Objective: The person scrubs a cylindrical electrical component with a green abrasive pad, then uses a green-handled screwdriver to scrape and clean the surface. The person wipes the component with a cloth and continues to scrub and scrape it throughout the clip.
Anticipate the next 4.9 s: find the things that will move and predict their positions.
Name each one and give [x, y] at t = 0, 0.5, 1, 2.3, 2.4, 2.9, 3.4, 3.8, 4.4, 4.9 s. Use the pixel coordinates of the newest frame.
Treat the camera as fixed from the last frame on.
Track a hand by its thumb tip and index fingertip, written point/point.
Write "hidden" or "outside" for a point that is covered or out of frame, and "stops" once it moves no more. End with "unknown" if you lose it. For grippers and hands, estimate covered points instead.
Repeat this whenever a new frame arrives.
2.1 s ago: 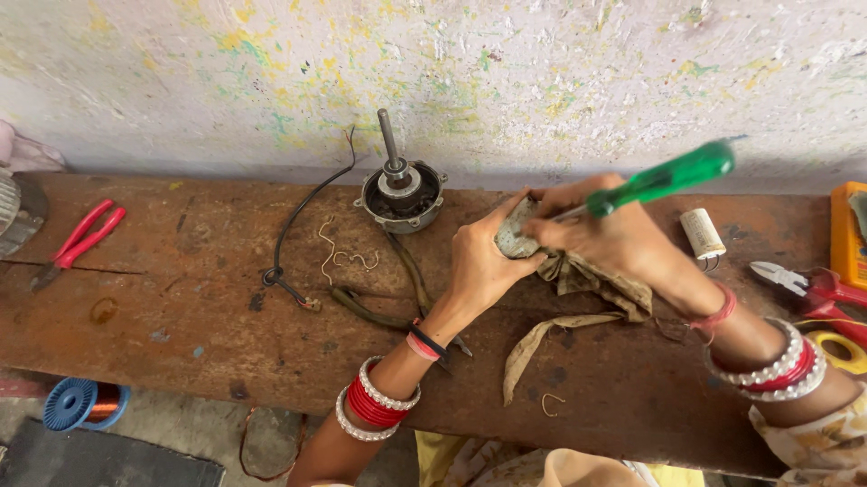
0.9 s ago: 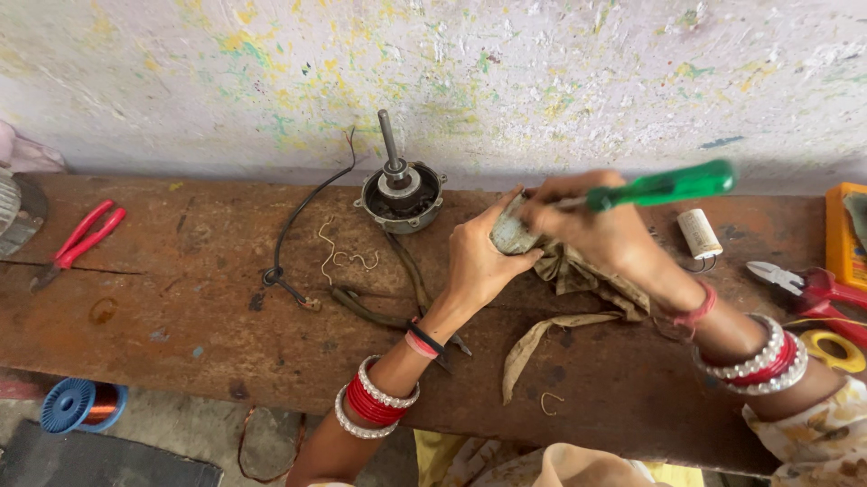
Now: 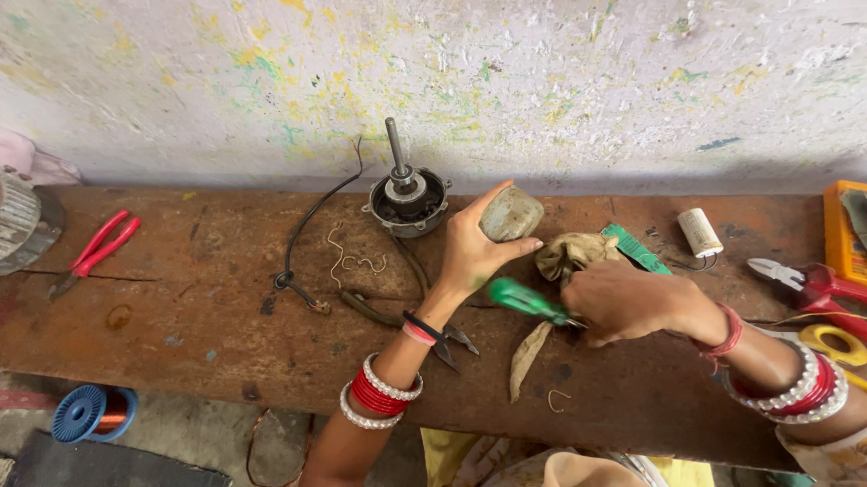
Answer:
round grey metal motor cover: [511, 215] [513, 215] [527, 223] [532, 237] [528, 228] [517, 219] [519, 218] [526, 220] [521, 234] [514, 225]
green-handled screwdriver: [549, 313] [530, 312] [530, 312] [530, 312] [530, 312] [538, 317] [618, 139] [657, 157] [620, 190] [635, 182]
dirty brown cloth rag: [583, 261] [596, 281] [597, 230] [636, 272] [660, 283] [649, 288] stops
left hand: [538, 245]/[511, 181] [540, 251]/[507, 173] [550, 262]/[507, 172] [547, 276]/[537, 183] [545, 274]/[532, 179] [511, 252]/[507, 189] [530, 248]/[510, 198] [537, 251]/[518, 182] [526, 265]/[531, 204] [509, 247]/[495, 195]
right hand: [587, 338]/[596, 318] [574, 271]/[588, 265] [605, 183]/[596, 181] [561, 269]/[564, 269] [593, 279]/[591, 271] [555, 325]/[560, 310] [623, 186]/[616, 184] [595, 181]/[597, 171] [564, 208]/[549, 203] [572, 197]/[565, 197]

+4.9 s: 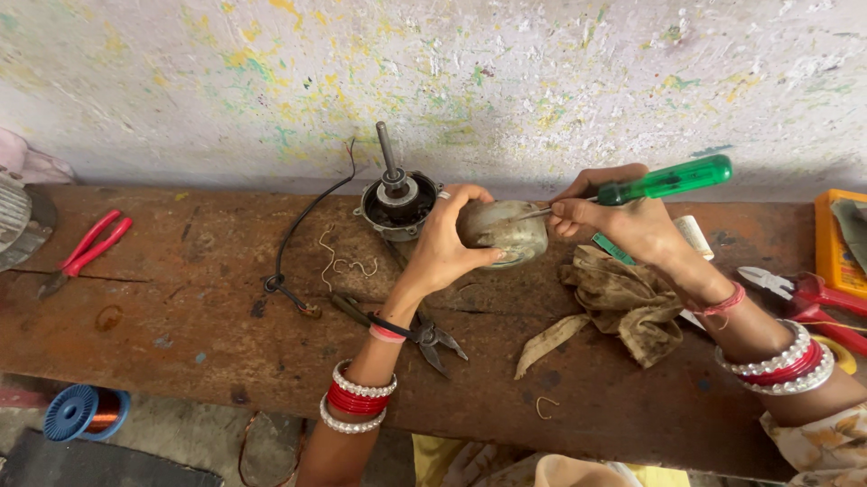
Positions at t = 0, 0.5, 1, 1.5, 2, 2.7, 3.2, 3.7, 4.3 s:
green-handled screwdriver: [623, 192] [610, 227] [613, 201] [615, 148] [586, 133] [553, 142] [561, 137] [559, 140] [552, 148]
left hand: [500, 254]/[487, 203] [539, 254]/[473, 196] [534, 274]/[494, 193] [538, 288]/[510, 194] [535, 286]/[518, 202] [537, 285]/[518, 200] [540, 284]/[519, 199] [542, 280]/[518, 201] [538, 275]/[521, 201]
right hand: [562, 206]/[556, 206] [554, 225]/[556, 224] [555, 209]/[547, 190] [561, 189]/[553, 189] [531, 191]/[544, 180] [519, 203]/[534, 185] [519, 206]/[527, 193] stops

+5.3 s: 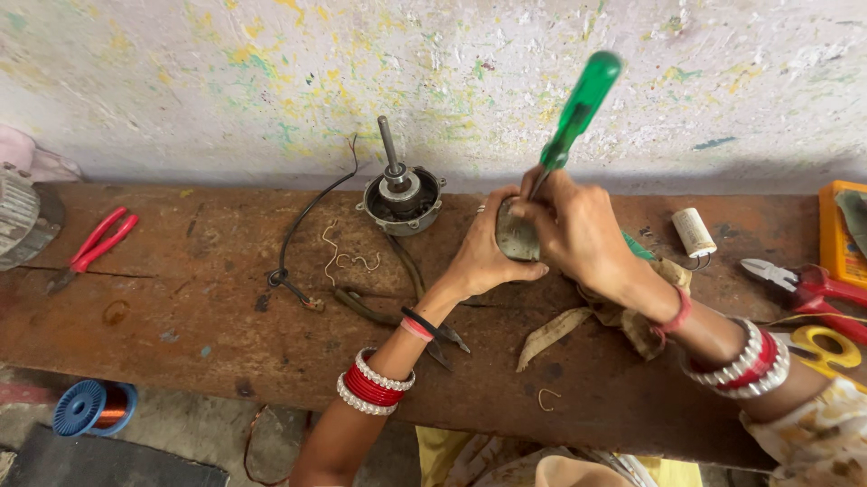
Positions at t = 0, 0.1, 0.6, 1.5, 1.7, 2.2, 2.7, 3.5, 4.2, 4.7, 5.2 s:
green-handled screwdriver: [559, 145] [559, 137] [579, 129] [553, 147] [564, 138] [541, 164] [559, 148] [565, 147] [550, 160] [573, 136] [581, 130]
right hand: [522, 202]/[532, 187] [522, 200]/[534, 186] [531, 186]/[540, 175] [517, 208]/[529, 193] [521, 203]/[529, 192] [518, 218]/[524, 208] [521, 204]/[531, 193] [518, 203]/[530, 191] [515, 216]/[526, 205] [522, 190]/[535, 180] [524, 188]/[536, 177]

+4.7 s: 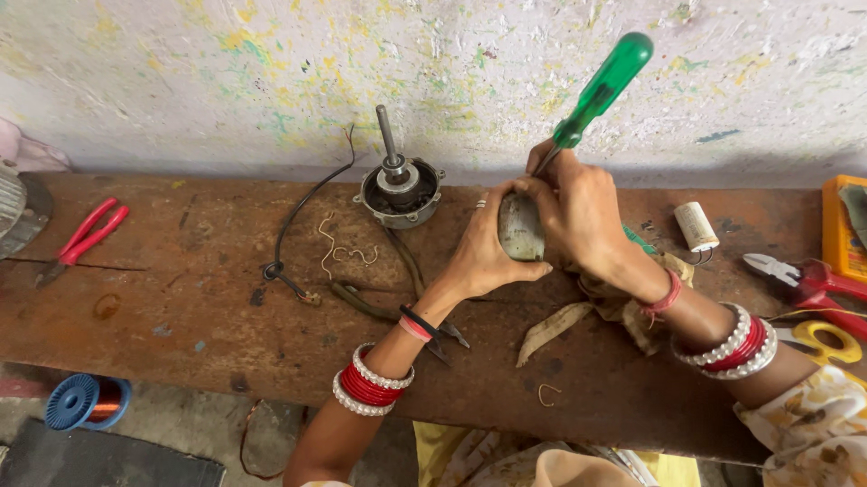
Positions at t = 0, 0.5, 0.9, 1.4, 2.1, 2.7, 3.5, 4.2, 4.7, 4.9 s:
green-handled screwdriver: [574, 126] [583, 119] [576, 117] [582, 108] [575, 116] [585, 110] [542, 152] [576, 111] stops
right hand: [522, 182]/[536, 171] [524, 179]/[536, 168] [524, 179]/[539, 167] [531, 173]/[546, 157] [531, 186]/[544, 171] [532, 177]/[542, 168] [509, 210]/[512, 197] [529, 178]/[539, 169] stops

